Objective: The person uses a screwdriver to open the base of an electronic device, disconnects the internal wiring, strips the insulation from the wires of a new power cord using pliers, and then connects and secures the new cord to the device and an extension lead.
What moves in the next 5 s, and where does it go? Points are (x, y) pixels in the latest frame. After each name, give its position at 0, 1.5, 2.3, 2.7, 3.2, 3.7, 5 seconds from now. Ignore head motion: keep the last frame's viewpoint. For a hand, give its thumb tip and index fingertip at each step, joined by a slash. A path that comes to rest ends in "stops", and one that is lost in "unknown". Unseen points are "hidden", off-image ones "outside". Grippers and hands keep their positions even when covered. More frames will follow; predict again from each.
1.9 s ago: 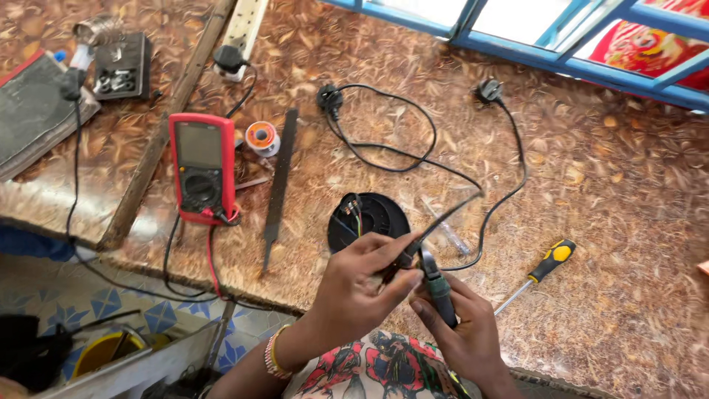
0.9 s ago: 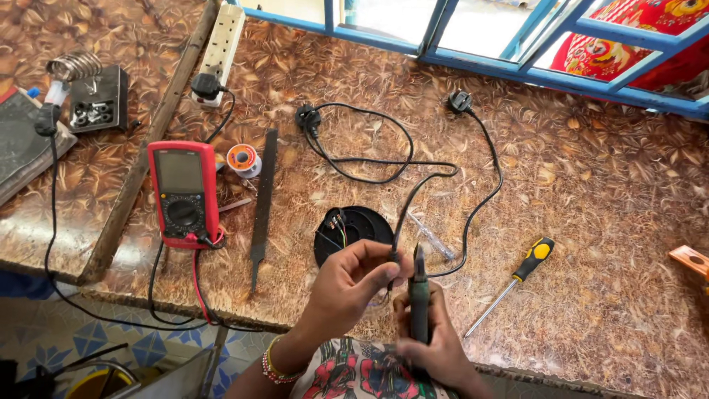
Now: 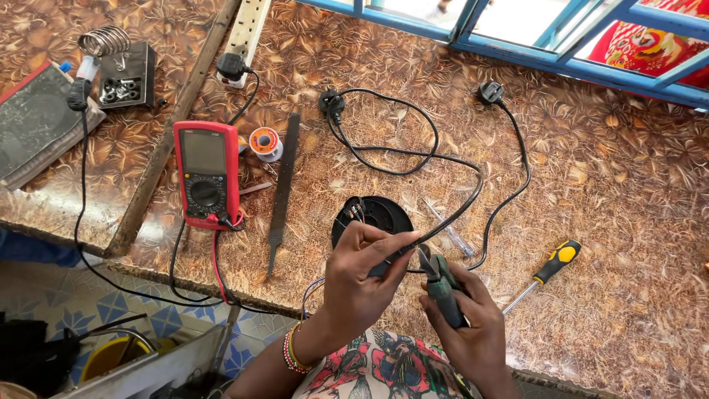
loose black power cord with plug: (428, 156) (430, 158) (434, 157) (440, 157) (445, 158) (441, 162) (437, 161)
left hand: (409, 253)/(414, 228) (405, 250)/(409, 234) (406, 252)/(409, 232) (412, 253)/(415, 230) (412, 254)/(416, 230) (413, 256)/(414, 243) (414, 257)/(414, 240)
right hand: (425, 303)/(427, 287) (419, 308)/(418, 304) (418, 302)/(419, 294) (420, 304)/(421, 301) (420, 302)/(422, 299) (423, 296)/(430, 295) (426, 300)/(433, 300)

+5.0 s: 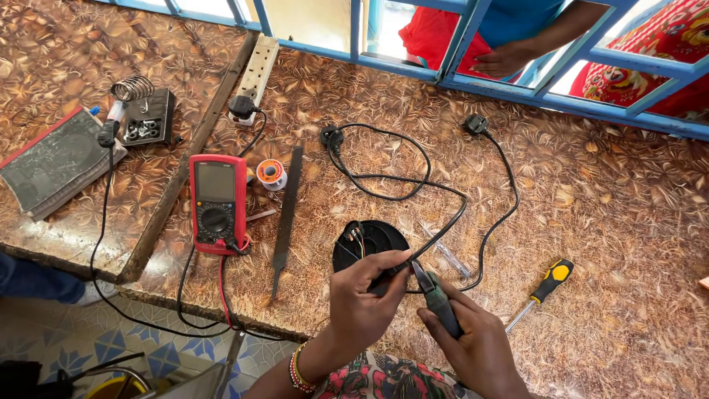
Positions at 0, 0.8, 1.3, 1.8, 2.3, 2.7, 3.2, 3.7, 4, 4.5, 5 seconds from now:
left hand: (408, 271)/(407, 255) (411, 274)/(413, 259) (408, 268)/(411, 250) (410, 265)/(414, 245) (394, 259)/(407, 246) (412, 266)/(408, 241) (410, 261)/(409, 242) (406, 262)/(406, 243) stops
right hand: (423, 316)/(430, 317) (426, 309)/(436, 318) (427, 316)/(433, 314) (421, 314)/(432, 318) (420, 317)/(430, 317) (426, 311)/(435, 303) (425, 312)/(435, 313) (426, 312)/(440, 311) (426, 313)/(444, 327) (428, 315)/(441, 315) (425, 311)/(439, 316)

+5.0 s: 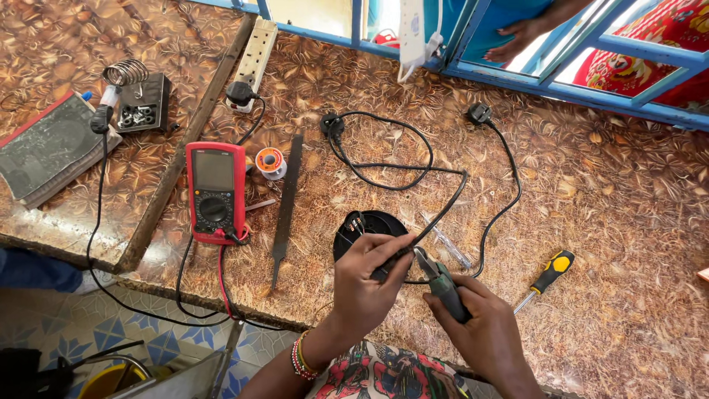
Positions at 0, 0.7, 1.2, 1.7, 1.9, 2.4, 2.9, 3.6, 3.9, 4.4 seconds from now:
green-handled cutting pliers: (442, 286) (427, 306) (435, 320) stops
loose black power cord with plug: (429, 168) (432, 181) (424, 210) (423, 207) (422, 207) (414, 215) (449, 263) (431, 229) (425, 227) (416, 232)
left hand: (411, 257)/(410, 231) (393, 257)/(395, 251) (419, 297)/(427, 285) (395, 266)/(393, 259) (391, 271)/(390, 278) (402, 326)/(386, 347) (328, 239)/(326, 265) (330, 256)/(339, 264) (328, 252)/(332, 254) (337, 236)/(328, 228)
right hand: (428, 302)/(442, 307) (422, 329)/(432, 314) (432, 308)/(429, 283) (402, 297)/(403, 257) (412, 293)/(402, 267) (422, 327)/(425, 327) (467, 297)/(461, 300) (450, 247)/(443, 243) (432, 239)/(428, 233) (416, 242)/(418, 230)

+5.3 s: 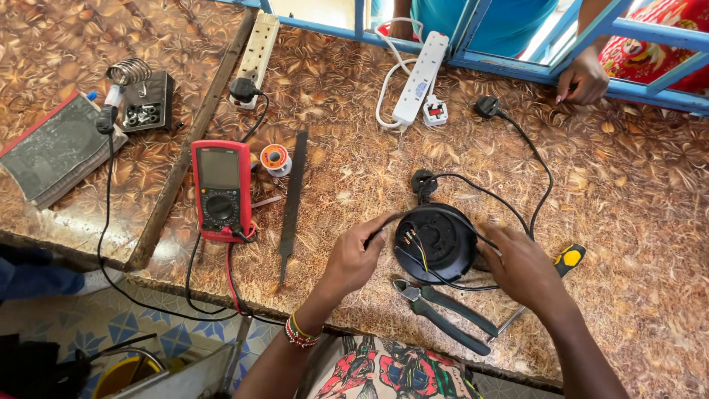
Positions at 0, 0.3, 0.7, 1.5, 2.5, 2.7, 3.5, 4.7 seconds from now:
loose black power cord with plug: (471, 225) (485, 231) (503, 233) (367, 213) stops
white extension lead: (420, 79) (420, 79) (420, 79) (430, 70) (259, 252) (204, 238) (252, 184) (280, 176)
left hand: (383, 227)/(396, 209) (397, 237)/(411, 226) (415, 206)/(411, 188) (437, 98)/(417, 88) (290, 276)/(316, 253) (206, 262)/(260, 215) (282, 174)/(288, 159) (271, 180)/(249, 168)
right hand: (480, 247)/(477, 228) (430, 253)/(430, 245) (465, 242)/(461, 235) (556, 297)/(538, 285) (469, 354)/(475, 308) unknown

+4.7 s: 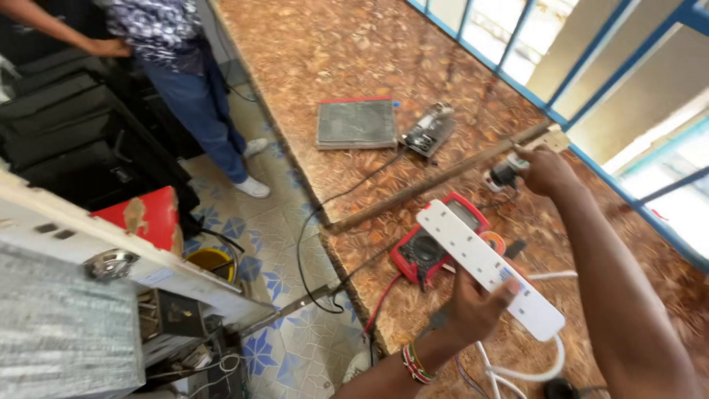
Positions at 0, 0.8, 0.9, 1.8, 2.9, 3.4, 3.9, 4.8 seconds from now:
white extension lead: (489, 269) (474, 269) (474, 269) (478, 273) (482, 269) (506, 277) outside (543, 306)
left hand: (516, 289)/(499, 260) (511, 291)/(497, 245) (510, 291)/(495, 245) (516, 292)/(506, 253) (514, 294)/(509, 254) (513, 279)/(518, 257) (630, 391)/outside (556, 290)/(561, 301)
right hand: (516, 169)/(513, 147) (514, 169)/(514, 146) (514, 169)/(516, 145) (515, 169)/(528, 154) (518, 162)/(539, 143) outside unknown

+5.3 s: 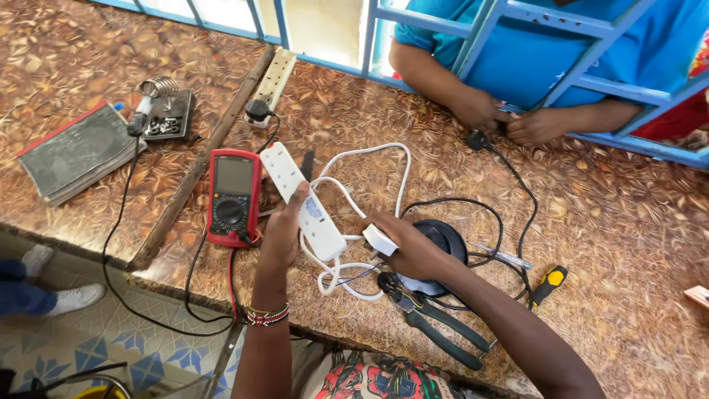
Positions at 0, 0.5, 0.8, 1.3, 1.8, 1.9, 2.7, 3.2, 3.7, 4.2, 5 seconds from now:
white extension lead: (302, 202) (296, 210) (300, 212) (298, 204) (270, 177) (269, 175) (267, 218) (234, 240) (212, 302) (249, 276) (289, 231)
left hand: (305, 184)/(316, 195) (293, 193)/(312, 198) (296, 198)/(310, 203) (288, 185)/(312, 192) (254, 161)/(286, 162) (253, 161)/(282, 162) (282, 215)/(289, 204) (246, 252)/(252, 241) (209, 358)/(249, 267) (273, 273)/(269, 243) (320, 233)/(306, 214)
right hand: (373, 247)/(358, 227) (391, 205)/(394, 194) (423, 190)/(425, 174) (404, 202)/(403, 186) (358, 238)/(351, 215) (352, 243)/(341, 218) (327, 277)/(309, 223) (335, 292)/(311, 242) (288, 257)/(260, 239) (297, 267)/(273, 237) (329, 271)/(316, 235)

